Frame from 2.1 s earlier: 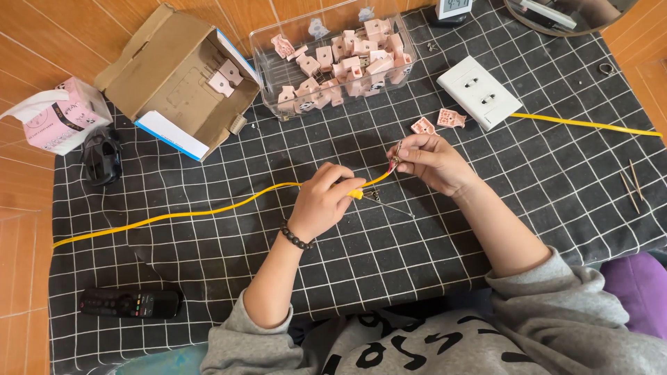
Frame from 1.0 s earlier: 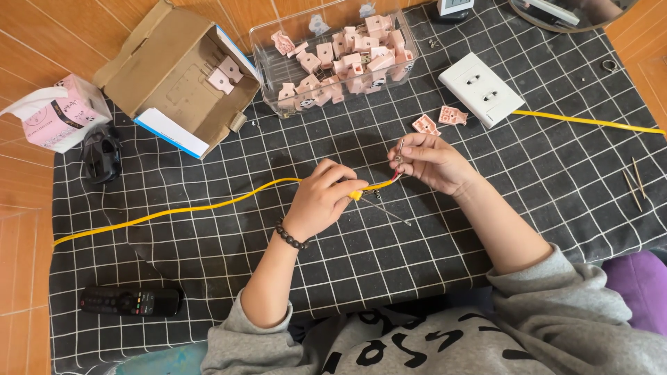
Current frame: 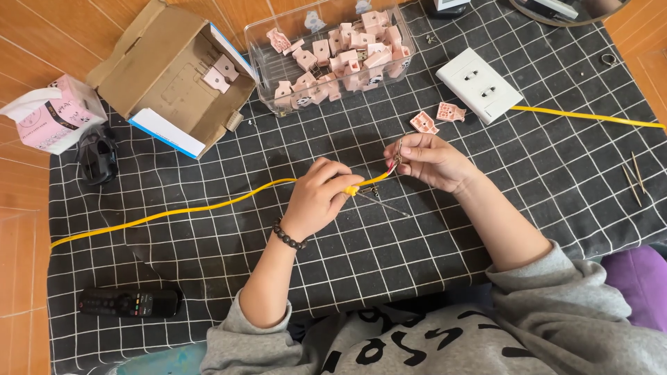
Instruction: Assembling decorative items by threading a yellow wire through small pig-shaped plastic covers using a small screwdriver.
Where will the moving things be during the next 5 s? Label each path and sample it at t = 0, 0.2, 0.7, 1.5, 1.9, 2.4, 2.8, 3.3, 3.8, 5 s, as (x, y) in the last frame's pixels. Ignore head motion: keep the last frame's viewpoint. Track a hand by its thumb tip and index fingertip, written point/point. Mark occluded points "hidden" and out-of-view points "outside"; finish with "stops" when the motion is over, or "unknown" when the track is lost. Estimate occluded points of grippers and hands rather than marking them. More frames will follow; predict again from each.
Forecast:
yellow-handled screwdriver: (355, 192) (357, 193) (358, 193) (329, 160) (337, 168) (335, 171) (335, 170) (341, 168) (339, 167) (341, 185)
left hand: (350, 187)/(361, 182) (350, 188)/(361, 184) (351, 188)/(361, 184) (333, 166)/(320, 152) (338, 167)/(337, 162) (327, 160)/(333, 167) (327, 160)/(334, 168) (343, 170)/(344, 155) (336, 168)/(338, 159) (348, 180)/(347, 163)
right hand: (399, 150)/(391, 149) (401, 149)/(394, 149) (401, 151)/(393, 151) (395, 142)/(390, 141) (394, 142)/(390, 140) (390, 146)/(388, 142) (389, 146)/(387, 142) (390, 143)/(391, 140) (388, 143)/(390, 140) (392, 138)/(390, 139)

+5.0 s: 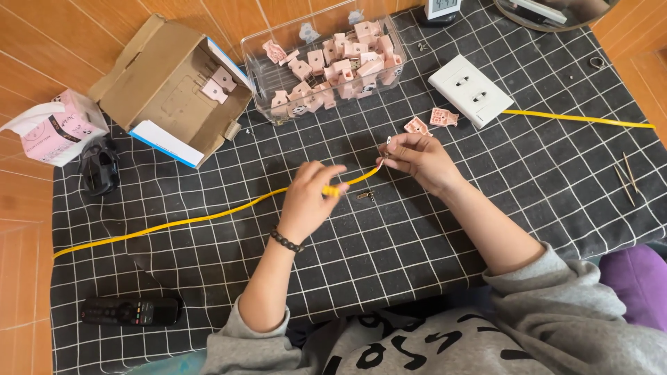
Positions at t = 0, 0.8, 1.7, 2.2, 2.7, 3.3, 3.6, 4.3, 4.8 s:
yellow-handled screwdriver: (338, 192) (353, 197) (354, 201) (355, 202) (355, 201) (346, 190) (334, 184) (340, 188) (343, 187)
metal plug prong: (387, 147) (356, 138) stops
metal plug prong: (365, 195) (368, 195) (363, 194) (365, 192) (363, 192) (374, 163) (371, 168) (371, 178) (375, 179)
left hand: (344, 187)/(343, 170) (355, 196)/(359, 186) (361, 194)/(362, 185) (361, 195)/(362, 185) (360, 195)/(360, 180) (356, 190)/(357, 173) (351, 182)/(350, 171) (356, 187)/(353, 178) (360, 188)/(355, 180)
right hand: (386, 144)/(385, 145) (374, 197)/(370, 189) (363, 188)/(359, 184) (364, 187)/(361, 185) (361, 186)/(360, 186) (374, 163)/(368, 165) (376, 164)/(367, 161) (369, 180)/(365, 177) (370, 186)/(369, 177)

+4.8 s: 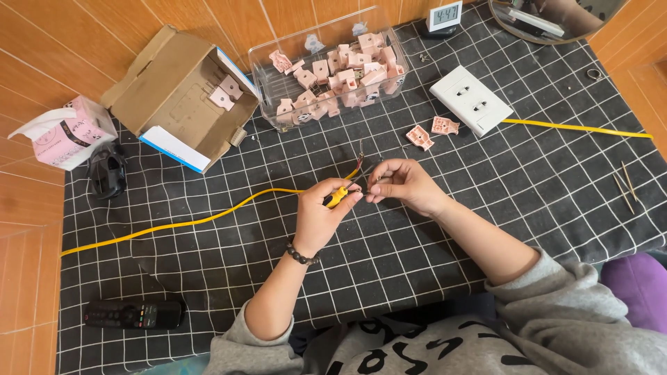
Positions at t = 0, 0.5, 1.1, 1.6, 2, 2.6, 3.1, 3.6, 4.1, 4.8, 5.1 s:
yellow-handled screwdriver: (344, 192) (354, 199) (353, 197) (354, 202) (353, 199) (354, 200) (356, 193) (339, 175) (337, 171) (333, 181) (334, 181)
metal plug prong: (375, 184) (371, 189) (370, 188) (372, 190) (371, 188) (371, 190) (375, 186) (389, 158) stops
left hand: (361, 193)/(356, 185) (360, 199)/(364, 188) (360, 201)/(362, 187) (360, 205)/(364, 194) (360, 204)/(364, 192) (363, 203)/(364, 194) (363, 199)/(356, 179) (334, 175)/(336, 169) (335, 178)/(334, 165) (330, 176)/(331, 177) (329, 176)/(330, 177)
right hand: (371, 191)/(370, 183) (366, 195)/(369, 189) (367, 193)/(369, 188) (368, 198)/(370, 192) (368, 195)/(369, 190) (368, 199)/(369, 193) (371, 194)/(373, 188) (388, 162)/(388, 158) stops

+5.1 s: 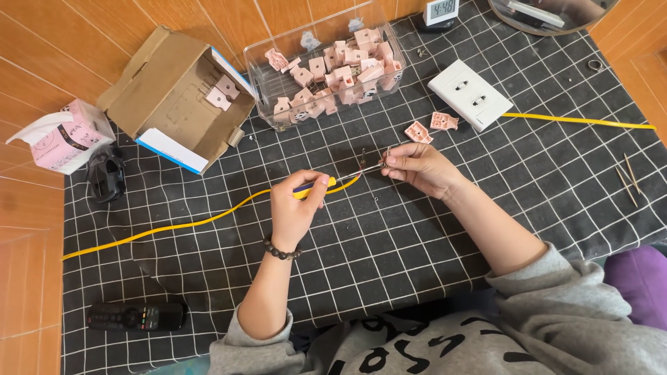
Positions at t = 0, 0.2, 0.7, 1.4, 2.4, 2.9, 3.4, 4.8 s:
yellow-handled screwdriver: (331, 181) (333, 181) (336, 179) (337, 177) (361, 206) stops
metal plug prong: (387, 157) (387, 157) (389, 153) (390, 154) (399, 136) (391, 146) (387, 153) (381, 162)
left hand: (327, 177)/(328, 177) (328, 178)/(331, 180) (324, 174)/(329, 166) (332, 182)/(343, 181) (354, 193)/(351, 184) (352, 191)/(353, 179) (360, 197)/(361, 187) (354, 196)/(362, 186)
right hand: (390, 159)/(386, 151) (389, 160)/(387, 152) (391, 157)/(390, 150) (390, 157)/(389, 151) (399, 139)/(399, 135) (393, 150)/(392, 142) (392, 155)/(386, 153) (379, 166)/(379, 161)

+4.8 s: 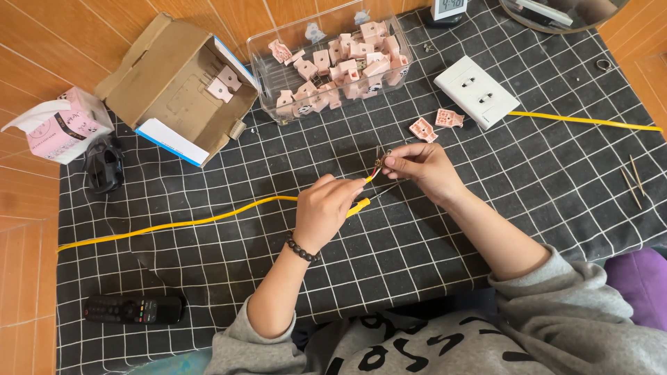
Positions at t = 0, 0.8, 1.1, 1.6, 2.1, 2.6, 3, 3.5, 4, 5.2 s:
yellow-handled screwdriver: (365, 202) (365, 202) (365, 202) (365, 202) (365, 202) (365, 202) (365, 202) (365, 202) (365, 202) (327, 177)
left hand: (358, 191)/(367, 182) (357, 191)/(364, 181) (358, 192)/(366, 182) (359, 195)/(369, 187) (358, 195)/(367, 186) (359, 195)/(368, 186) (360, 197)/(370, 189) (357, 189)/(365, 179) (360, 188)/(366, 180) (323, 170)/(325, 174)

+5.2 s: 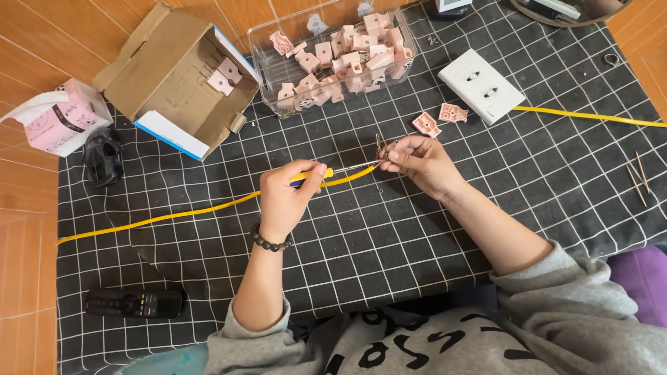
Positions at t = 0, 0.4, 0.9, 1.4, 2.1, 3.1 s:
yellow-handled screwdriver: (328, 173) (328, 175) (334, 175) (319, 163) (345, 189) (329, 168)
metal plug prong: (378, 144) (378, 150) (382, 151) (380, 145) (386, 157) (384, 155)
left hand: (324, 166)/(326, 169) (324, 168)/(324, 173) (331, 178)/(338, 172) (322, 166)/(318, 149) (358, 202)/(349, 169) (324, 171)/(333, 166)

